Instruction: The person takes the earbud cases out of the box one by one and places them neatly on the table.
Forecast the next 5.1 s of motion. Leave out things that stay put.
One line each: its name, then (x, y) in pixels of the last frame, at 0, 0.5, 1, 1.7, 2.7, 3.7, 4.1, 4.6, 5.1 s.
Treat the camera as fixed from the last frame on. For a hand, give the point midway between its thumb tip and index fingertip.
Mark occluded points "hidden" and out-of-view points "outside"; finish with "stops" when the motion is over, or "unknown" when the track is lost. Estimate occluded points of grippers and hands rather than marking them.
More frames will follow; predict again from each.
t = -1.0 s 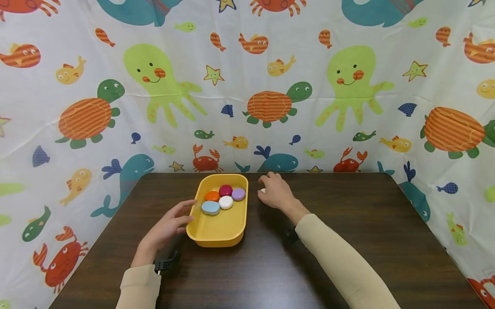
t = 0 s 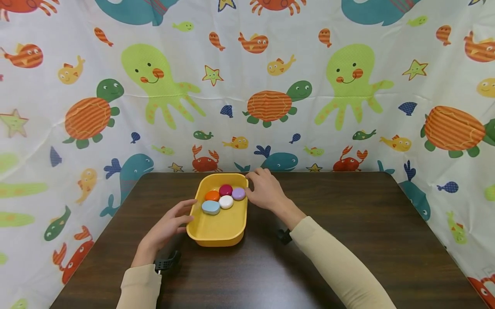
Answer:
light blue earbud case: (210, 207) (210, 207) (210, 207) (210, 207) (210, 207) (207, 213) (207, 215) (207, 218) (209, 222)
right hand: (231, 183) (223, 183) (214, 185) (202, 190) (192, 206) (193, 217) (192, 218) (192, 219) (192, 222)

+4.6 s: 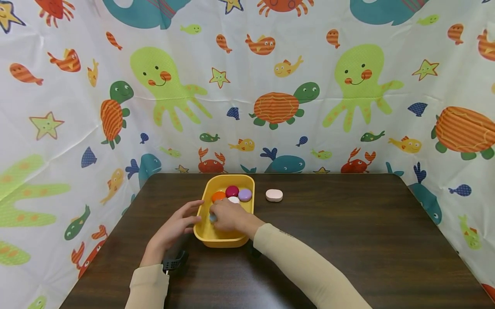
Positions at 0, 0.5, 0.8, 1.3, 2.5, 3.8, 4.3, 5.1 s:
light blue earbud case: (213, 218) (215, 222) (217, 222) (218, 219) (226, 213) (253, 201) (262, 194) (277, 186)
right hand: (199, 219) (199, 222) (201, 223) (203, 220) (208, 214) (233, 201) (241, 194) (257, 185)

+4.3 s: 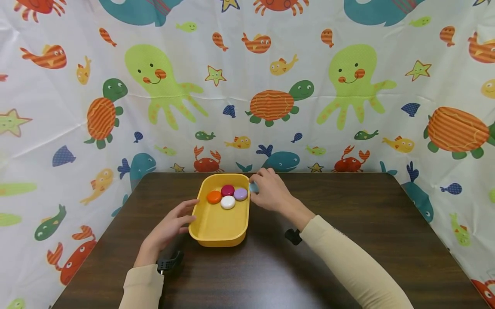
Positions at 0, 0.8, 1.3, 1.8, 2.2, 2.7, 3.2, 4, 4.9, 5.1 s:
light blue earbud case: (254, 188) (269, 181) (278, 181) (282, 184) (283, 190) (284, 193) (284, 193) (289, 193) stops
right hand: (235, 188) (252, 179) (260, 179) (264, 184) (265, 188) (266, 191) (266, 192) (262, 188) (249, 188) (246, 187)

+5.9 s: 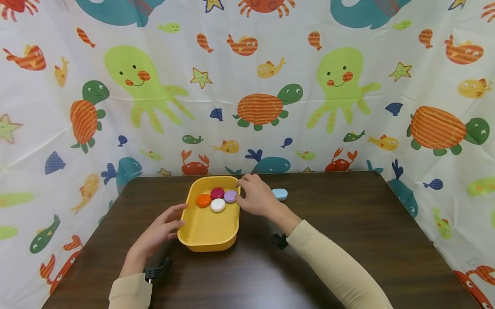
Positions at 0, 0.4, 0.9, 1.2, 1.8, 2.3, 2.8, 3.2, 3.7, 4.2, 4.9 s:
white earbud case: (218, 205) (218, 205) (218, 205) (218, 205) (218, 205) (214, 208) (214, 214) (213, 217) stops
right hand: (221, 191) (212, 192) (205, 191) (201, 194) (197, 202) (196, 210) (195, 214) (194, 216) (197, 222) (196, 223) (193, 224)

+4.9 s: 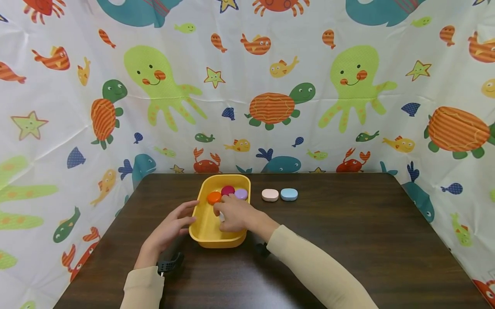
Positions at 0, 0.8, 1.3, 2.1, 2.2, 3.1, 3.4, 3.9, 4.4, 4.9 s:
white earbud case: (222, 217) (228, 214) (236, 210) (250, 202) (253, 200) (270, 185) (277, 182) (285, 179) (293, 177) (300, 179)
right hand: (204, 220) (210, 217) (217, 213) (231, 204) (233, 202) (250, 187) (257, 183) (267, 180) (275, 178) (281, 181)

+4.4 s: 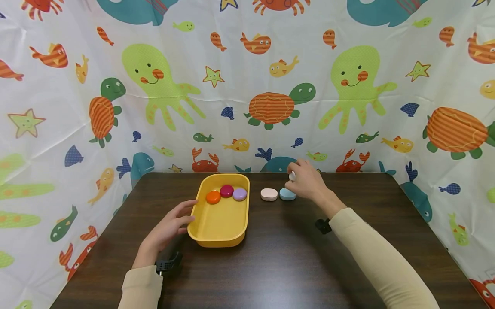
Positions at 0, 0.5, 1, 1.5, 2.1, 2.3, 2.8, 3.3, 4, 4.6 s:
white earbud case: (292, 177) (299, 179) (301, 185) (301, 190) (301, 193) (301, 193) (302, 192) hidden hidden hidden
right hand: (274, 178) (280, 181) (283, 186) (283, 190) (283, 193) (283, 193) (284, 191) (280, 184) (269, 181) (258, 179)

